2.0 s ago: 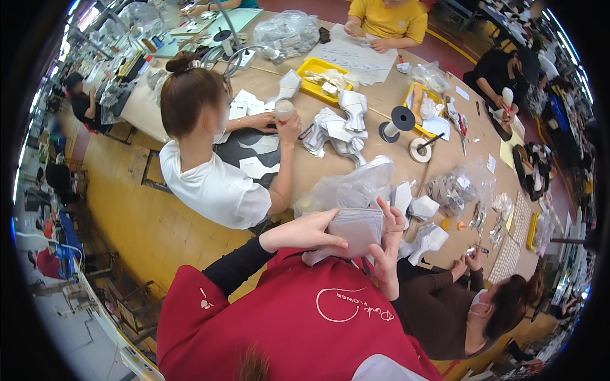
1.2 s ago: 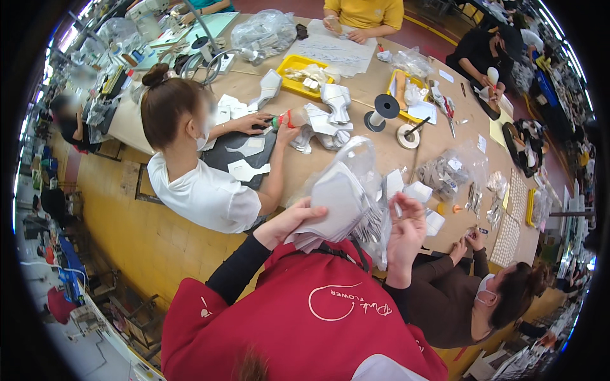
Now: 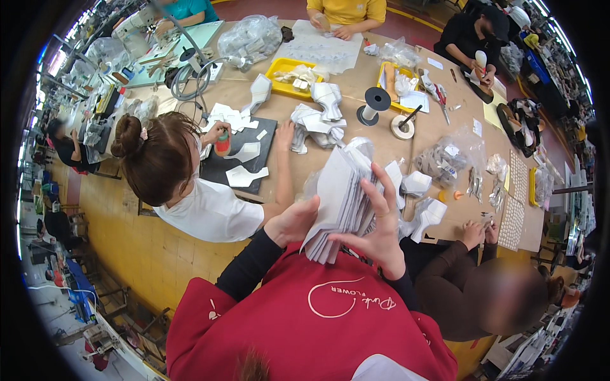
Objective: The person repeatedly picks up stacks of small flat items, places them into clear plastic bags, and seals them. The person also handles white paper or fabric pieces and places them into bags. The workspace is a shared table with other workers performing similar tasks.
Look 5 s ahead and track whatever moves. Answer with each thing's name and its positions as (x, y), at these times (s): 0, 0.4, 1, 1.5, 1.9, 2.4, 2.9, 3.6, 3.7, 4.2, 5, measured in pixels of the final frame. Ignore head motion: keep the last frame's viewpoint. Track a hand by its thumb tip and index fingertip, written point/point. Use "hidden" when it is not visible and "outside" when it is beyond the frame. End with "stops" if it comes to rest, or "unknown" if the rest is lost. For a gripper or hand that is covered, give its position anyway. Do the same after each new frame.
stack of grey-white cut pieces: (338, 203) (348, 181) (357, 198) (355, 204) (359, 196) (319, 242) (317, 224) (312, 201) (323, 207) (343, 209) (338, 148)
tan rubber band: (382, 213) (385, 203) (393, 205) (400, 207) (404, 208) (354, 223) (402, 205) (394, 212) (387, 214) (384, 216) hidden
left hand: (316, 195)/(346, 195) (351, 218)/(352, 187) (352, 226)/(339, 179) (352, 231)/(327, 176) (352, 231)/(343, 180) (321, 260)/(327, 229) (304, 224)/(323, 215) (305, 180)/(328, 197) (304, 180)/(331, 195) (329, 213)/(335, 194) (321, 152)/(336, 147)
right hand: (332, 237)/(363, 179) (346, 221)/(398, 164) (349, 228)/(389, 172) (342, 232)/(384, 199) (358, 213)/(400, 183) (333, 234)/(341, 212) (375, 210)/(374, 188) (347, 228)/(368, 169) (345, 229)/(365, 167) (352, 246)/(342, 195) (451, 196)/(428, 162)

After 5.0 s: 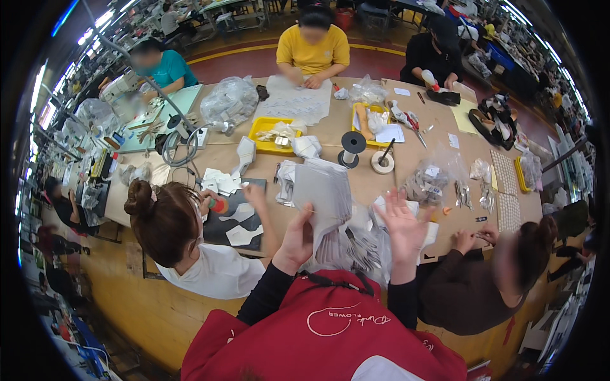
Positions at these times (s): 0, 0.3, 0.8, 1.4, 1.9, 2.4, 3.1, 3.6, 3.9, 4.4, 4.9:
stack of grey-white cut pieces: (322, 197) (349, 244) (328, 209) (337, 213) (350, 243) (348, 245) (345, 237) (402, 214) stops
thick stack of grey-white cut pieces: hidden hidden hidden hidden hidden hidden hidden hidden hidden (357, 244) (378, 248)
large clear plastic bag: (351, 240) (351, 240) (351, 240) (351, 240) (351, 240) (351, 240) (351, 240) (367, 238) (356, 234) (353, 236) (334, 232)
tan rubber band: hidden hidden (331, 217) (345, 231) hidden hidden hidden hidden hidden hidden hidden
left hand: (308, 203)/(321, 196) (341, 253)/(336, 239) (317, 215)/(322, 208) (326, 225)/(329, 210) (342, 262)/(345, 234) (342, 266)/(341, 240) (338, 255)/(334, 232) (327, 237)/(324, 221) (303, 227)/(309, 220) (300, 241)/(306, 230) (281, 222)/(274, 212)
right hand: (431, 214)/(406, 190) (352, 259)/(352, 214) (366, 231)/(362, 228) (409, 214)/(399, 196) (358, 254)/(363, 223) (356, 243)/(354, 232) (361, 236)/(359, 221) (407, 207)/(420, 203) (354, 240)/(351, 237) (325, 253)/(340, 229) (378, 257)/(393, 238)

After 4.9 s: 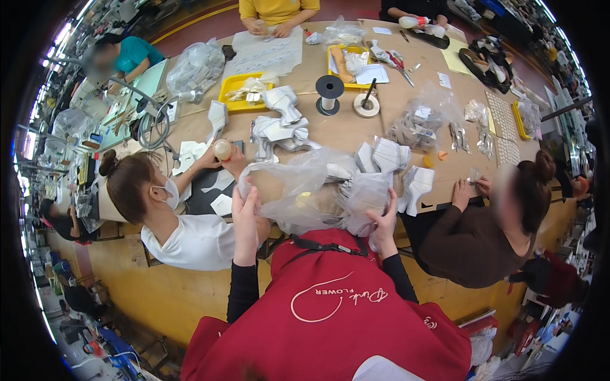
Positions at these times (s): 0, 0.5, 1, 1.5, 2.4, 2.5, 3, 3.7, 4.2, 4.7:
thick stack of grey-white cut pieces: (368, 202) (372, 186) (313, 193) (304, 190) (310, 198) (310, 198) (316, 197) (305, 212) (298, 190) (290, 190)
large clear plastic bag: (310, 193) (342, 191) stops
tan rubber band: hidden (366, 217) (323, 215) hidden hidden hidden hidden hidden (307, 201) (305, 229)
left hand: (253, 188)/(247, 177) (365, 232)/(341, 174) (303, 220)/(302, 181) (324, 203)/(301, 175) (321, 219)/(317, 187) (321, 218)/(317, 186) (319, 217)/(322, 186) (308, 229)/(297, 203) (291, 206)/(302, 186) (275, 202)/(288, 188)
right hand: (369, 212)/(384, 188) (393, 217)/(375, 182) (363, 204)/(367, 191) (332, 200)/(335, 197) (345, 183)/(346, 183) (344, 181)/(345, 181) (352, 176)/(347, 174) (375, 190)/(375, 188) (330, 199)/(326, 180) (322, 242)/(321, 237)

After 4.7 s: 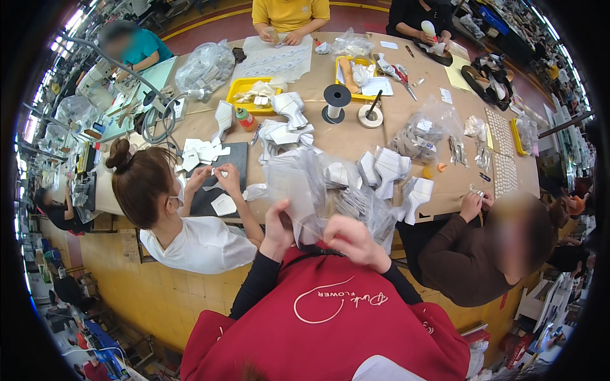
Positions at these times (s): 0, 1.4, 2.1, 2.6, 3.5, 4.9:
thick stack of grey-white cut pieces: (296, 190) (291, 200) (305, 211) (280, 196) (320, 187) (309, 181)
tan rubber band: (311, 229) (327, 217) hidden hidden hidden hidden
left hand: (282, 201)/(294, 189) (255, 201)/(299, 182) (281, 196)/(303, 192) (251, 194)/(271, 181) (305, 210)/(309, 204) (294, 201)/(302, 201)
right hand: (327, 241)/(327, 236) (327, 222)/(327, 214) (339, 213)/(342, 229) (386, 256)/(395, 256) (391, 96)/(393, 94) (367, 153)/(363, 147)

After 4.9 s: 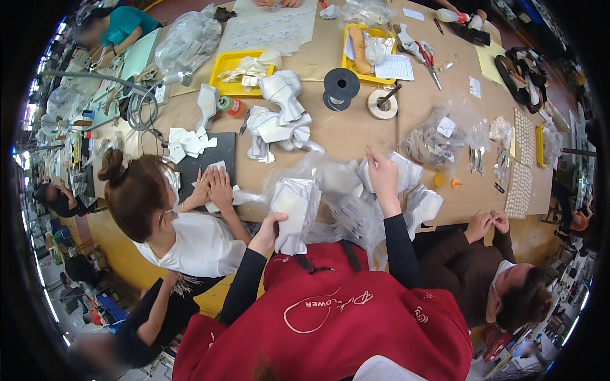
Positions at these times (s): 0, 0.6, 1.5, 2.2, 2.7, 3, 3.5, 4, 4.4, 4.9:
thick stack of grey-white cut pieces: (295, 211) (310, 213) (304, 237) (304, 237) (304, 237) (304, 237) (315, 207) (311, 211) stops
yellowish rubber band: (374, 163) (351, 198) (310, 226) (327, 231) (327, 236) (326, 233) hidden hidden hidden hidden
left hand: (283, 215)/(293, 206) (322, 212)/(301, 188) (286, 208)/(293, 207) (316, 232)/(320, 232) (309, 234)/(316, 238) (318, 233)/(319, 238) (318, 206)/(299, 191) (309, 198)/(295, 188) (320, 210)/(300, 193) (316, 206)/(301, 194)
right hand: (372, 158)/(369, 149) (354, 197)/(354, 183) (329, 240)/(330, 253) (350, 221)/(343, 229) (352, 222)/(340, 221) (338, 233)/(332, 219) (360, 212)/(363, 208) (317, 206)/(331, 197) (317, 199)/(337, 191) (319, 202)/(333, 191)

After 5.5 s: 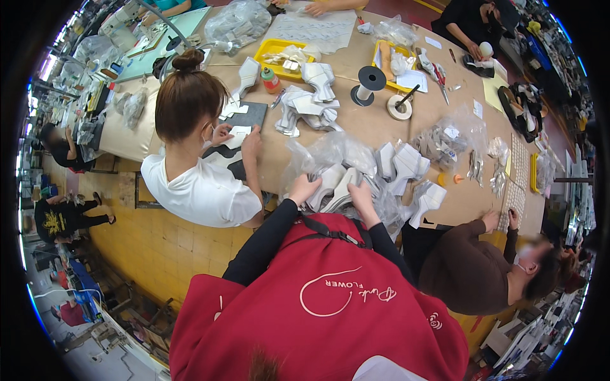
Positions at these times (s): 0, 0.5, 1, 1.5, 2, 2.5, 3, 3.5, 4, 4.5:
thin stack of white stamped pieces: (344, 190) (367, 198) (354, 197) (350, 196) (347, 203) (286, 161) (272, 172) (280, 172) stops
left hand: (322, 180)/(310, 175) (349, 212)/(360, 186) (358, 238)/(362, 166) (356, 242)/(360, 180) (363, 235)/(364, 201) (305, 175)/(302, 170) (285, 181)/(284, 176) (293, 181)/(292, 177) (294, 185)/(295, 183) (294, 187)/(294, 185)
right hand: (349, 184)/(356, 179) (384, 201)/(379, 177) (359, 214)/(373, 162) (352, 207)/(369, 151) (339, 204)/(355, 148) (389, 171)/(412, 151) (312, 199)/(311, 192) (337, 194)/(340, 186) (319, 195)/(322, 189) (348, 196)/(347, 184)

